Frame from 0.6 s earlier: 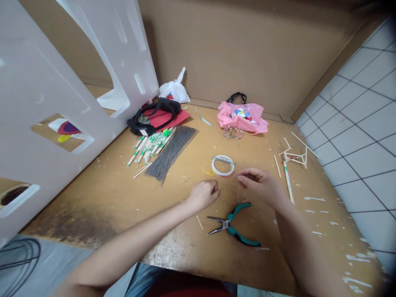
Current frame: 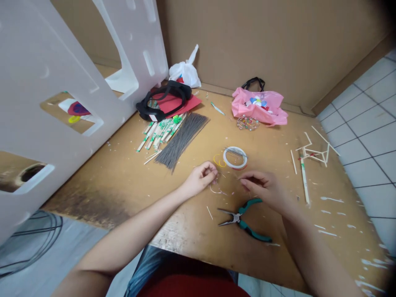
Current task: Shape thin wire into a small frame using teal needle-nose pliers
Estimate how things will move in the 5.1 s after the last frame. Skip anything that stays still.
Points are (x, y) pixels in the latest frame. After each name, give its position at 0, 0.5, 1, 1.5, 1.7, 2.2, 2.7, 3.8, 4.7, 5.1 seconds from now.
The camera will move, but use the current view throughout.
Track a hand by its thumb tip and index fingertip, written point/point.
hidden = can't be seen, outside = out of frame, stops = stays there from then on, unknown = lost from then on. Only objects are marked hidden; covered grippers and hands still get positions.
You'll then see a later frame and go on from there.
thin pale wire loop: (222, 183) (219, 192) (215, 194) (219, 195) (220, 191) (217, 184) (218, 182) (215, 184) (222, 175) (221, 175)
left hand: (221, 172)/(216, 175) (221, 176)/(217, 180) (222, 178)/(222, 182) (224, 182)/(223, 185) (221, 177)/(219, 181) (214, 167)/(213, 170) (214, 167)/(213, 171) (216, 168)/(215, 172) (218, 172)/(218, 174) (217, 172)/(217, 175)
right hand: (242, 181)/(239, 182) (229, 179)/(225, 180) (229, 178)/(227, 180) (226, 179)/(224, 181) (228, 175)/(225, 172) (218, 195)/(220, 197) (223, 189)/(222, 193) (223, 184)/(223, 188) (227, 174)/(224, 177) (228, 173)/(223, 175)

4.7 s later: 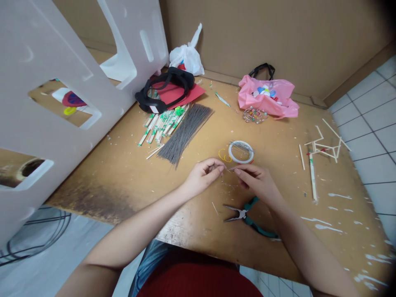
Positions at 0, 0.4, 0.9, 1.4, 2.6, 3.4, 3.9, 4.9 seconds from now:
teal needle-nose pliers: (247, 215) (247, 215) (247, 215) (247, 215) (264, 196) stops
thin pale wire loop: (229, 171) (228, 171) (222, 175) (224, 186) (219, 193) stops
left hand: (226, 168)/(225, 170) (225, 168)/(224, 172) (219, 159)/(220, 165) (221, 162)/(225, 167) (229, 174)/(228, 180) (229, 174)/(228, 180) (229, 174)/(228, 181) (226, 170)/(226, 176)
right hand: (235, 170)/(231, 173) (236, 169)/(230, 170) (232, 171)/(226, 172) (260, 216)/(256, 195) (272, 203)/(271, 187) (272, 203)/(271, 191) (273, 205)/(275, 201) (272, 206)/(265, 200)

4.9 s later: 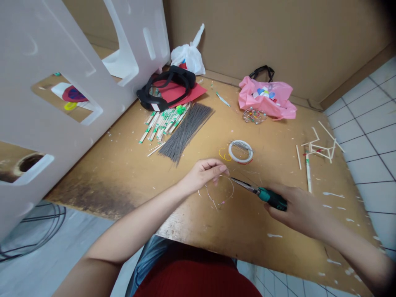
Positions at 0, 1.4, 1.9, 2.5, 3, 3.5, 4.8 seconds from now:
teal needle-nose pliers: (262, 194) (257, 187) (247, 183) (245, 181) (245, 183) (242, 182) (240, 180)
thin pale wire loop: (220, 190) (223, 175) (222, 174) (223, 175) stops
left hand: (228, 167)/(228, 174) (222, 162)/(223, 169) (221, 162)/(222, 169) (220, 161)/(219, 170) (221, 162)/(220, 170) (219, 160)/(220, 169) (219, 156)/(219, 169)
right hand: (271, 203)/(264, 197) (263, 196)/(261, 183) (250, 192)/(252, 180) (249, 187)/(253, 175) (248, 192)/(251, 179) (246, 190)/(250, 179) (247, 186)/(251, 174)

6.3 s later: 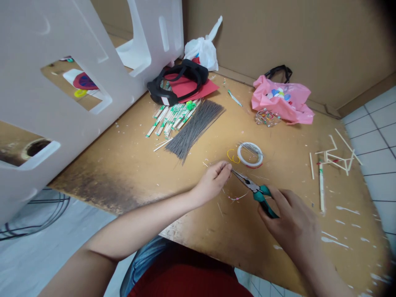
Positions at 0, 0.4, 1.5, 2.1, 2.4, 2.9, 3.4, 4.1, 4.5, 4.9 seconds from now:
teal needle-nose pliers: (258, 191) (258, 193) (260, 198) stops
thin pale wire loop: (235, 186) (233, 183) (229, 171) (238, 185) (239, 191) (240, 192) (248, 182) (240, 168) (241, 169) (244, 173)
left hand: (232, 164)/(226, 177) (232, 164)/(227, 177) (226, 156)/(224, 166) (237, 164)/(233, 177) (242, 174)/(236, 186) (243, 177)/(237, 187) (240, 168)/(236, 177) (237, 164)/(229, 167) (238, 164)/(231, 173) (239, 168)/(232, 177)
right hand: (263, 199)/(266, 186) (262, 203)/(262, 188) (258, 208)/(261, 193) (261, 206)/(263, 185) (249, 182)/(243, 182) (247, 180)/(243, 190) (262, 168)/(254, 179) (243, 182)/(240, 183) (248, 178)/(245, 185) (257, 170)/(253, 175)

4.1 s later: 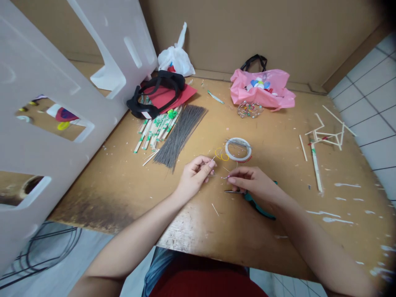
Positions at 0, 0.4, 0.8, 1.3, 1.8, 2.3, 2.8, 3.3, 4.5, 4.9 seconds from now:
thin pale wire loop: (223, 166) (223, 167) (227, 170) (223, 180) (222, 176) (219, 173) (223, 171) (224, 170) (227, 160) (223, 169)
left hand: (216, 163)/(213, 167) (217, 163)/(215, 172) (219, 166)/(217, 176) (223, 171)/(221, 174) (216, 162)/(217, 169) (208, 155)/(210, 161) (224, 170)/(220, 174) (224, 174)/(224, 172) (219, 165)/(217, 172) (214, 161)/(212, 164)
right hand: (227, 179)/(226, 180) (231, 174)/(231, 181) (238, 164)/(238, 170) (230, 172)/(232, 179) (231, 170)/(231, 179) (229, 176)/(230, 184) (235, 166)/(230, 173) (238, 164)/(234, 166) (239, 162)/(235, 164) (232, 169)/(230, 170)

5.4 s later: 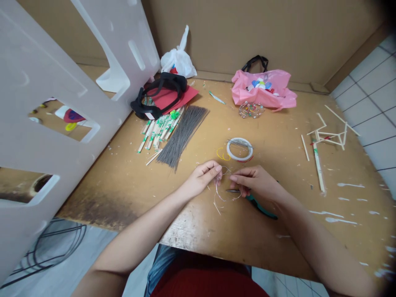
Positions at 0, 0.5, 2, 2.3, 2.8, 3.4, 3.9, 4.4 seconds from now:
thin pale wire loop: (226, 186) (225, 178) (218, 167) (220, 172) (221, 178) (218, 178) (230, 180) (230, 193)
left hand: (223, 166)/(221, 177) (221, 165)/(219, 173) (206, 154)/(208, 159) (210, 154)/(211, 158) (222, 171)/(219, 172) (213, 165)/(215, 165) (224, 173)/(227, 176) (233, 190)/(229, 189)
right hand: (229, 177)/(230, 186) (232, 169)/(235, 181) (231, 171)/(230, 172) (231, 171)/(232, 175) (238, 161)/(237, 164) (241, 148)/(239, 149) (232, 173)/(230, 178) (231, 188)/(229, 189)

